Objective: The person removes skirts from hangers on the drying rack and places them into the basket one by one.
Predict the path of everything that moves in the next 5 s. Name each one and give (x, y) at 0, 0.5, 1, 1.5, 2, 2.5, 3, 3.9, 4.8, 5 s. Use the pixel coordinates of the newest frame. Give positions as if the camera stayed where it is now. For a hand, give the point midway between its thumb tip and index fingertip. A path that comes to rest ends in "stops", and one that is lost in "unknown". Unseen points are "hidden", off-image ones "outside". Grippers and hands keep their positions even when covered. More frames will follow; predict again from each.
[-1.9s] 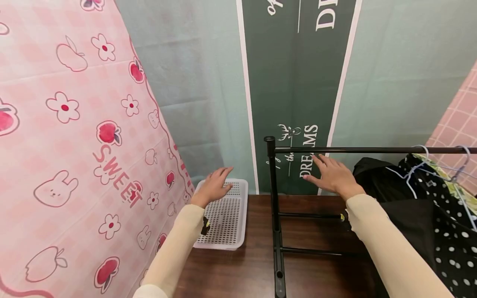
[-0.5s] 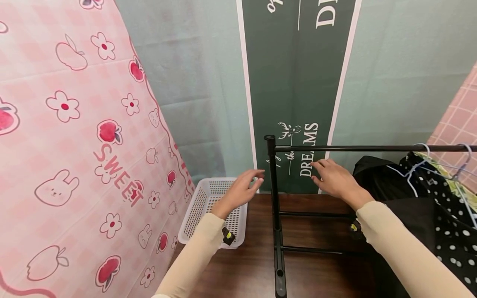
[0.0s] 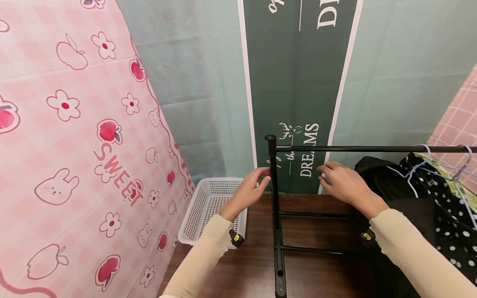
black skirt: (408, 211) (408, 211) (408, 211) (408, 211) (408, 211) (408, 211) (408, 211) (390, 218) stops
right hand: (326, 175) (335, 175) (347, 178) (361, 175) (380, 174) (399, 178) (416, 182) (423, 182) (419, 182) (419, 181)

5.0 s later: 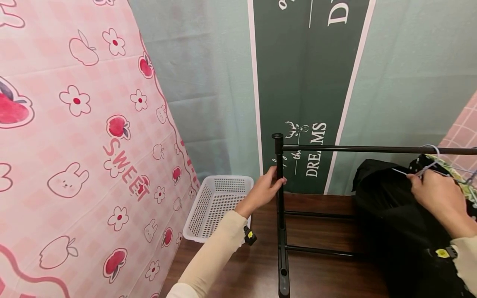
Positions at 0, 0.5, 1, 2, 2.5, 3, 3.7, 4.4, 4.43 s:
black skirt: (404, 225) (402, 224) (400, 224) (397, 223) (395, 221) (392, 220) (383, 221) (373, 224) (373, 224)
light blue wire hanger: (417, 175) (412, 173) (409, 172) (409, 172) (409, 174) (406, 175) (399, 178) (393, 182) (392, 182)
right hand: (430, 184) (426, 181) (424, 180) (421, 178) (421, 179) (418, 180) (411, 181) (406, 182) (405, 182)

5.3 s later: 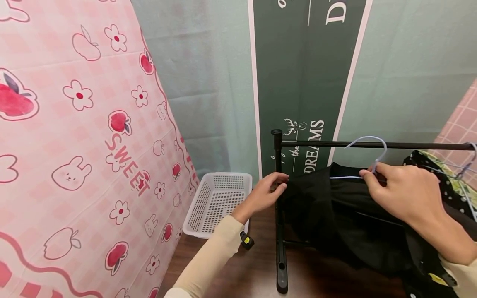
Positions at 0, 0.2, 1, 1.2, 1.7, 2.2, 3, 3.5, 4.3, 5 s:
black skirt: (356, 222) (354, 222) (346, 220) (343, 220) (327, 212) (316, 209) (310, 208) stops
light blue wire hanger: (370, 174) (367, 174) (358, 170) (355, 169) (349, 167) (340, 166) (328, 165) stops
left hand: (294, 182) (295, 183) (289, 185) (286, 184) (281, 183) (275, 181) (277, 174) (277, 175) (268, 176) (260, 180)
right hand: (383, 180) (381, 181) (363, 172) (360, 171) (353, 167) (343, 167) (330, 164) (323, 170) (326, 168) (328, 167)

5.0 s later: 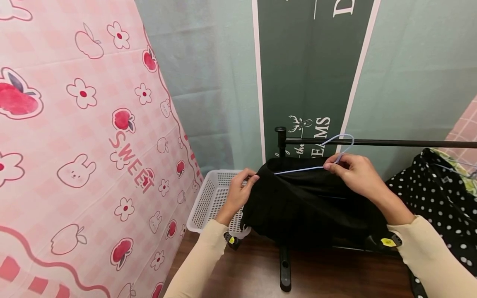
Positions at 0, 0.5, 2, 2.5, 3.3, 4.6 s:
black skirt: (313, 207) (312, 205) (304, 207) (303, 209) (288, 213) (268, 209)
light blue wire hanger: (332, 166) (338, 164) (330, 170) (325, 168) (319, 163) (331, 172)
left hand: (263, 179) (259, 180) (250, 179) (254, 177) (256, 169) (233, 161)
right hand: (333, 166) (341, 163) (343, 161) (340, 158) (336, 155) (343, 163)

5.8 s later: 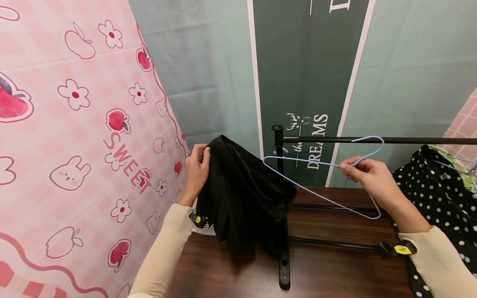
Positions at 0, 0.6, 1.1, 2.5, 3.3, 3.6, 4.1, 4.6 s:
black skirt: (242, 197) (239, 191) (234, 182) (208, 169) (220, 180) (221, 184) (222, 188) (224, 194)
light blue wire hanger: (338, 177) (339, 179) (341, 181) (340, 183) (340, 187) (340, 188) (344, 189) (355, 191)
left hand: (212, 148) (207, 140) (201, 134) (179, 128) (196, 140) (199, 145) (200, 151) (208, 161)
right hand: (349, 168) (349, 170) (352, 171) (350, 174) (350, 177) (351, 178) (355, 179) (365, 181)

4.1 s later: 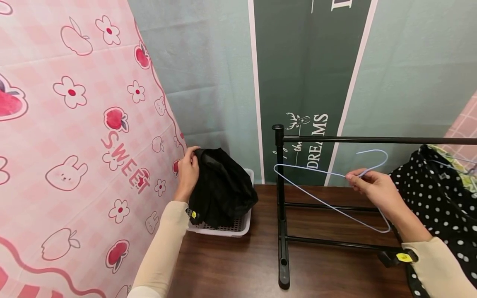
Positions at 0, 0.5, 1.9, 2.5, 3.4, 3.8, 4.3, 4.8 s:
black skirt: (221, 188) (223, 194) (227, 199) (231, 201) stops
light blue wire hanger: (345, 189) (356, 191) (371, 188) (378, 185) (387, 180) (395, 178) stops
left hand: (200, 150) (208, 160) (218, 179) (222, 193) (223, 209) stops
right hand: (356, 179) (365, 181) (381, 174) (391, 170) (401, 164) (408, 162) (415, 164) (415, 166)

